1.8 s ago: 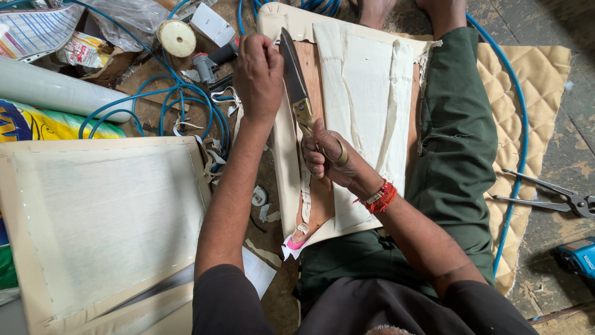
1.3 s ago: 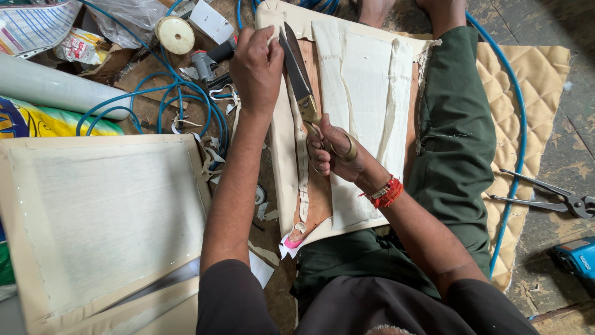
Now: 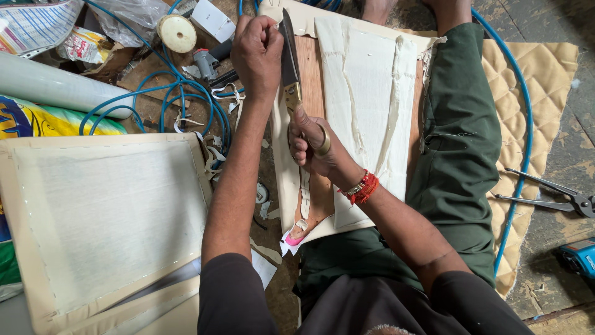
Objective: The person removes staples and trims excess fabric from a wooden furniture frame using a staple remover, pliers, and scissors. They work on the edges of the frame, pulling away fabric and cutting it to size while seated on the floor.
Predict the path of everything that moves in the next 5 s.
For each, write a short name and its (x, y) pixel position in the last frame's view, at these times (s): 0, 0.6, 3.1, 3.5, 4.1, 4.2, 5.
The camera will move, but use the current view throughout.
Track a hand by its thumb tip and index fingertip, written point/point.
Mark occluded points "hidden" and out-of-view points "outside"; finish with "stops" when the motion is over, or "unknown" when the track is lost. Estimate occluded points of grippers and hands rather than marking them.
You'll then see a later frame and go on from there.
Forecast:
large scissors with brass handles: (293, 95) (306, 93) (513, 150) (516, 145) (517, 151) stops
wooden panel with cream upholstery: (346, 121) (346, 121) (346, 121) (342, 134) (330, 167) (332, 168) (323, 161)
right hand: (302, 103)/(306, 135) (333, 95)/(318, 130) (502, 183)/(509, 189) (513, 171)/(520, 164) (386, 191)/(389, 185) (371, 201)/(372, 193) (278, 146)/(299, 159)

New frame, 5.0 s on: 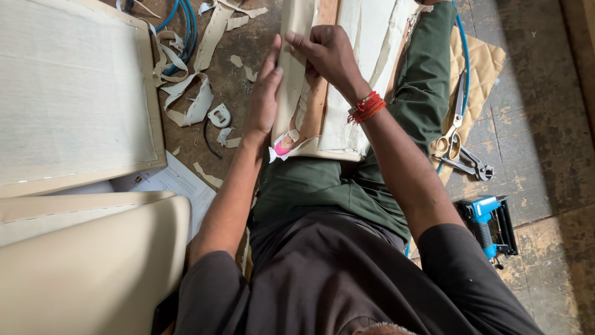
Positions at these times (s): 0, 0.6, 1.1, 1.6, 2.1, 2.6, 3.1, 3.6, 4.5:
wooden panel with cream upholstery: (342, 61) (424, 52) (447, 70) (440, 104) (465, 112) (464, 110) (410, 119) (400, 95) (393, 75)
left hand: (280, 70)/(277, 38) (412, 156)/(427, 99) (428, 184)/(445, 191) (453, 269)/(456, 219) (496, 271)/(480, 228) (480, 264)/(476, 226) (393, 137)/(397, 74) (334, 100)/(337, 71) (322, 89)/(318, 78)
right hand: (295, 35)/(309, 60) (449, 40)/(435, 40) (496, 47)/(481, 43) (493, 122)/(468, 108) (540, 119)/(507, 125) (518, 113)/(492, 117) (394, 65)/(384, 86) (429, 111)/(435, 102) (433, 156)/(448, 140)

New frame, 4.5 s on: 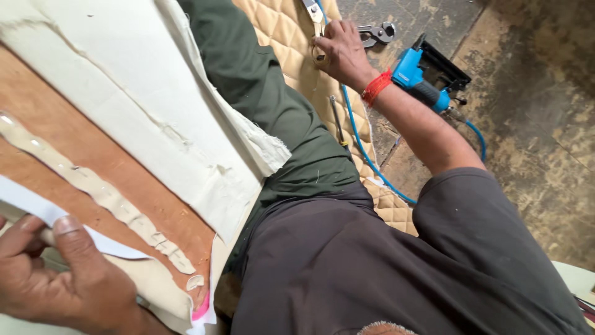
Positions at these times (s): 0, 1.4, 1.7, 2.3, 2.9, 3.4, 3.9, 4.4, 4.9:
wooden panel with cream upholstery: (116, 140) (118, 192) (111, 201) (113, 210) (107, 201) (103, 194) (104, 191) (113, 190) (118, 192)
dark metal pincers: (366, 35) (319, 184) (307, 192) (245, 158) (110, 246) (97, 214) (65, 240) (66, 216) (218, 170)
left hand: (66, 231)/(48, 228) (62, 221)/(41, 225) (65, 219)/(41, 225) (68, 220)/(41, 224) (71, 218)/(41, 219) (74, 216)/(53, 221) (68, 220)/(52, 221) (74, 219)/(60, 220) (64, 222)/(55, 222)
right hand: (316, 69)/(313, 43) (308, 164)/(292, 156) (342, 189)/(309, 192) (270, 110)/(274, 119) (260, 173)/(164, 108) (176, 73)/(152, 109) (180, 102)/(156, 131) (126, 62)/(120, 114) (268, 96)/(225, 126)

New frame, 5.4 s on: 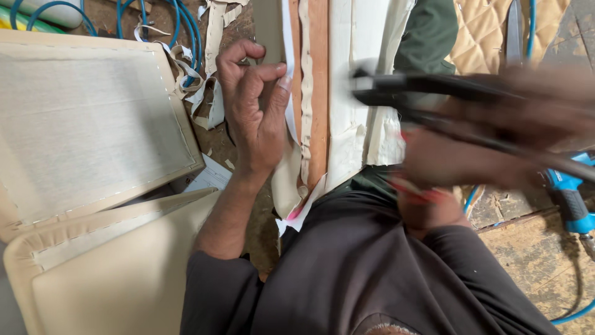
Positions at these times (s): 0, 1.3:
wooden panel with cream upholstery: (333, 84) (336, 59)
dark metal pincers: (446, 104) outside
left hand: (287, 80)/(284, 79) (278, 67)/(265, 67)
right hand: (485, 82)/(435, 86) outside

